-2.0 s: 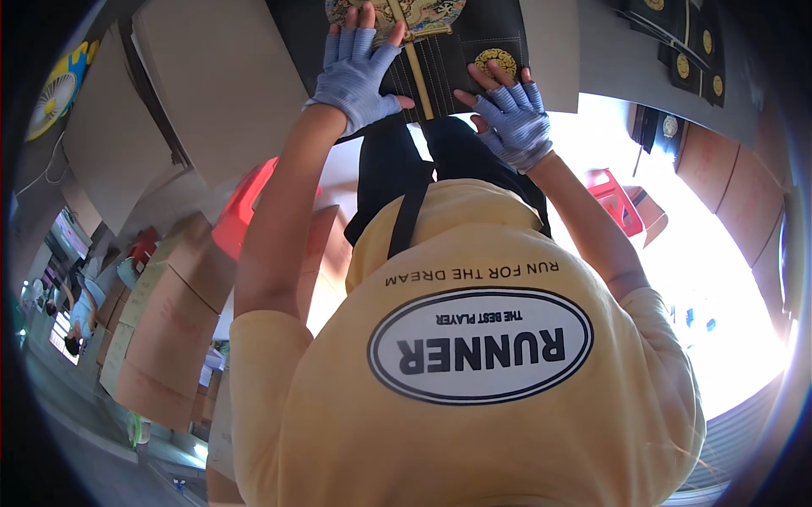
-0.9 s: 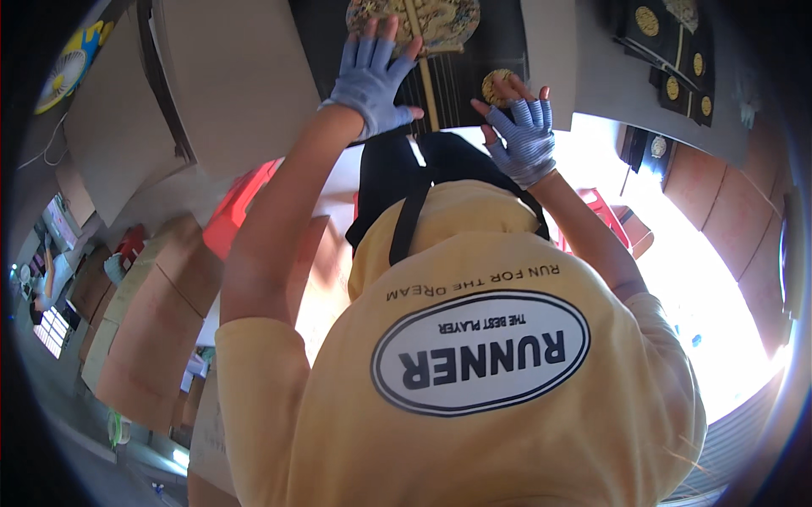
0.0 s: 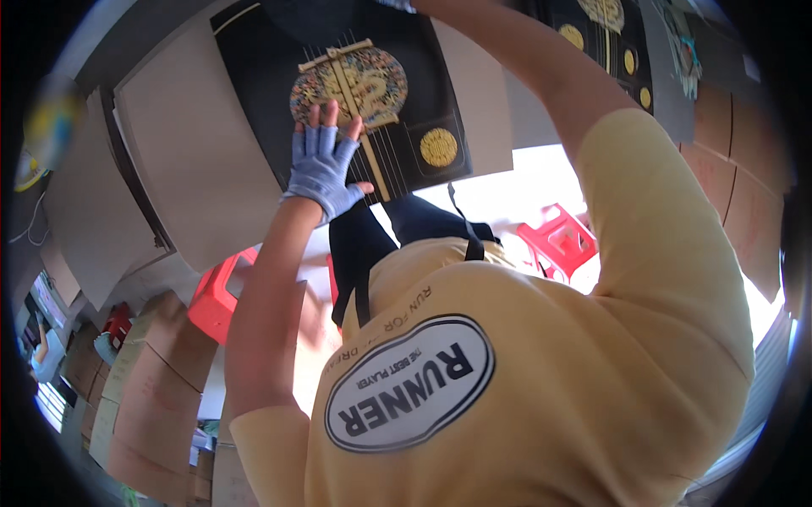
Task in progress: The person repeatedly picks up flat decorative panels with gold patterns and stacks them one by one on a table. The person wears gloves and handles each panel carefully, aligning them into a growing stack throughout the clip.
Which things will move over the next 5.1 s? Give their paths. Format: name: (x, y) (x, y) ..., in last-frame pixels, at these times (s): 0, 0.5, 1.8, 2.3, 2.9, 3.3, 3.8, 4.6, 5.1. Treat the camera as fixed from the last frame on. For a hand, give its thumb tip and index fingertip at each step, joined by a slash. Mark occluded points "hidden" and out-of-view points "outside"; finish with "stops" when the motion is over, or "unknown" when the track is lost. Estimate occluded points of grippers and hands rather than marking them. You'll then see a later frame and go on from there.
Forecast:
black and gold folding panel with brown backing: (345, 75) (345, 75) (378, 86) outside outside stops
black and gold folding panel with brown backing: (203, 139) (203, 139) (203, 139) (203, 139) (298, 80) (314, 85) (306, 84) (334, 79) (330, 86)
right hand: outside (436, 207)/(426, 167) (456, 126)/(475, 105) (537, 30)/(552, 12) (454, 40)/(477, 29) (514, 34)/(521, 30) (502, 38)/(501, 32) (352, 34)/outside (314, 78)/(314, 37)

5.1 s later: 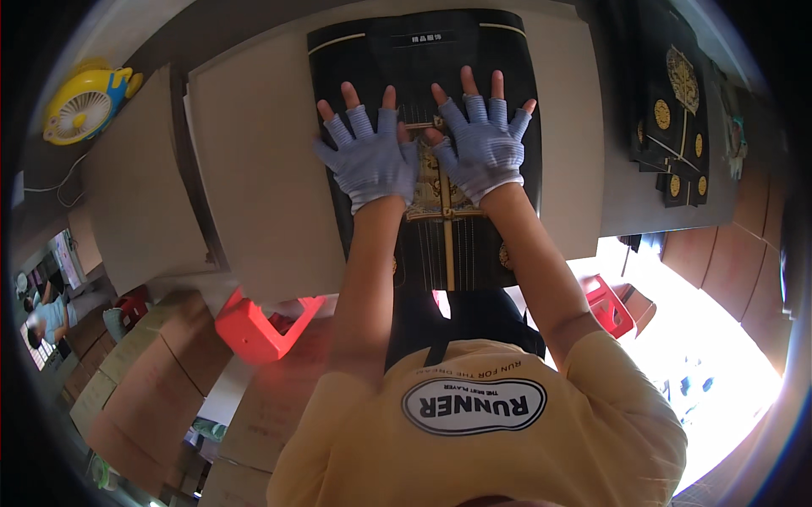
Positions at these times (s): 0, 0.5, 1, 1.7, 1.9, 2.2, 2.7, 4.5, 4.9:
black and gold folding panel with brown backing: (429, 139) (438, 160) (442, 171) (437, 146) (425, 147) (429, 145) (433, 152) (430, 167) (478, 164)
left hand: (398, 128)/(388, 90) (395, 127)/(389, 86) (396, 128)/(393, 90) (422, 144)/(415, 104) (424, 172)/(415, 131) (423, 180)/(414, 141) (429, 179)/(426, 142) (461, 164)/(435, 133) (466, 195)/(447, 156)
right hand: (429, 133)/(437, 88) (429, 134)/(436, 84) (432, 140)/(435, 92) (426, 214)/(438, 166) (423, 210)/(435, 162) (471, 216)/(471, 169) (464, 12)/outside (379, 326)/(380, 319) (503, 248)/(494, 248)

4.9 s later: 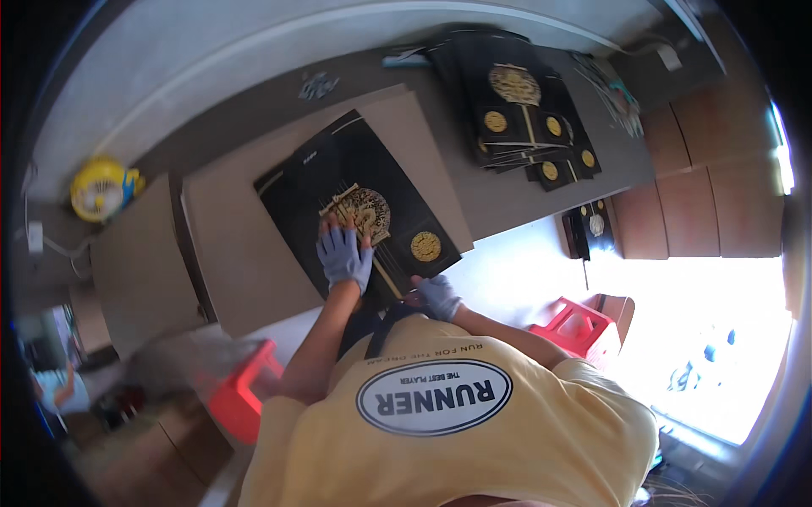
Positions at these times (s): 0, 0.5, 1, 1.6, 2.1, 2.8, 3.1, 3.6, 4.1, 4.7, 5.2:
black and gold folding panel with brown backing: (353, 212) (511, 81) (499, 76) stops
black and gold folding panel with brown backing: (254, 241) (254, 241) (317, 208) (353, 201) (356, 194) (357, 219) (369, 223) (380, 224) (380, 226) (356, 220) (340, 233)
left hand: (362, 239)/(342, 217) (396, 282)/(395, 248) (399, 288)/(391, 251) (236, 257)/(229, 259) (322, 196)/(304, 178) (317, 200)/(304, 180) (315, 199)/(304, 179) (314, 204)/(302, 183) (315, 200)/(304, 181) (336, 219)/(320, 196) (345, 228)/(327, 202)
right hand: (410, 275)/(408, 280) (535, 141)/(543, 134) (431, 161)/(444, 155) (460, 122)/(451, 102) (338, 174)/(333, 147) (329, 197)/(326, 168) (334, 188)/(331, 159) (338, 191)/(333, 166) (336, 185)/(333, 160) (333, 187)/(327, 163) unknown

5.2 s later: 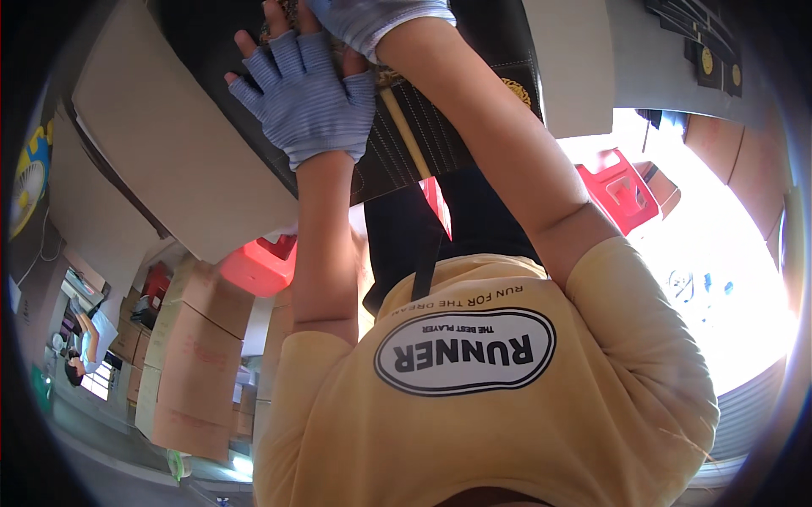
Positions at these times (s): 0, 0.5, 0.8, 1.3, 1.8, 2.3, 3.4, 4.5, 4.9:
black and gold folding panel with brown backing: (349, 32) (349, 19) outside (327, 7) (340, 7) (349, 6) (377, 42) hidden hidden
black and gold folding panel with brown backing: (165, 146) (165, 146) (165, 146) (165, 146) (165, 146) (165, 146) (165, 146) (165, 146) (274, 38)
left hand: (355, 48)/(310, 4) (403, 105)/(357, 54) (401, 105)/(358, 54) (412, 105)/(371, 55) (403, 89)/(367, 41) (441, 84)/(383, 40) (421, 113)/(417, 76) (381, 161)/(369, 124) (389, 156)/(375, 120)

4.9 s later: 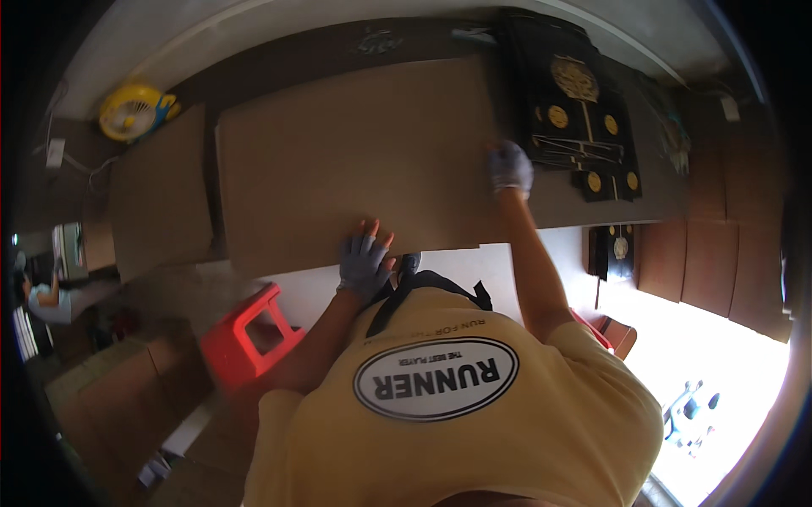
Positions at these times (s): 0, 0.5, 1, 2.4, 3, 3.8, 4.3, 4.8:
black and gold folding panel with brown backing: (362, 162) (403, 159) (401, 152) (403, 177) (364, 168) (397, 157) stops
left hand: (387, 256)/(386, 230) (269, 185)/(266, 189) (379, 142)/(362, 119) (371, 144)/(362, 119) (392, 219)/(386, 190) (421, 218)/(402, 191) (429, 217)/(411, 188) (425, 211)/(406, 184)
right hand: (489, 148)/(500, 148) (535, 116)/(530, 108) (405, 126)/(407, 96) (396, 146)/(402, 113) (383, 158)/(389, 129) (404, 175)/(408, 169) (292, 151)/(280, 128) (334, 323)/(322, 313)

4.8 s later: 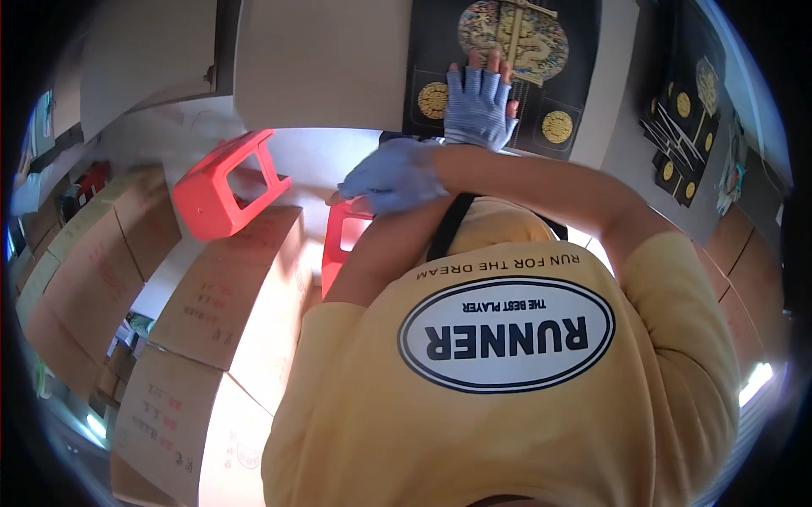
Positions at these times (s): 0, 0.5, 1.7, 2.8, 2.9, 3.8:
black and gold folding panel with brown backing: (513, 32) (506, 30) (496, 44) (501, 35) (503, 34) (506, 20)
left hand: (516, 103)/(508, 63) (485, 89)/(499, 57) unknown
right hand: (368, 208)/(349, 188) (504, 164)/(508, 130) (507, 161)/(516, 128) outside outside (505, 166)/(509, 126)

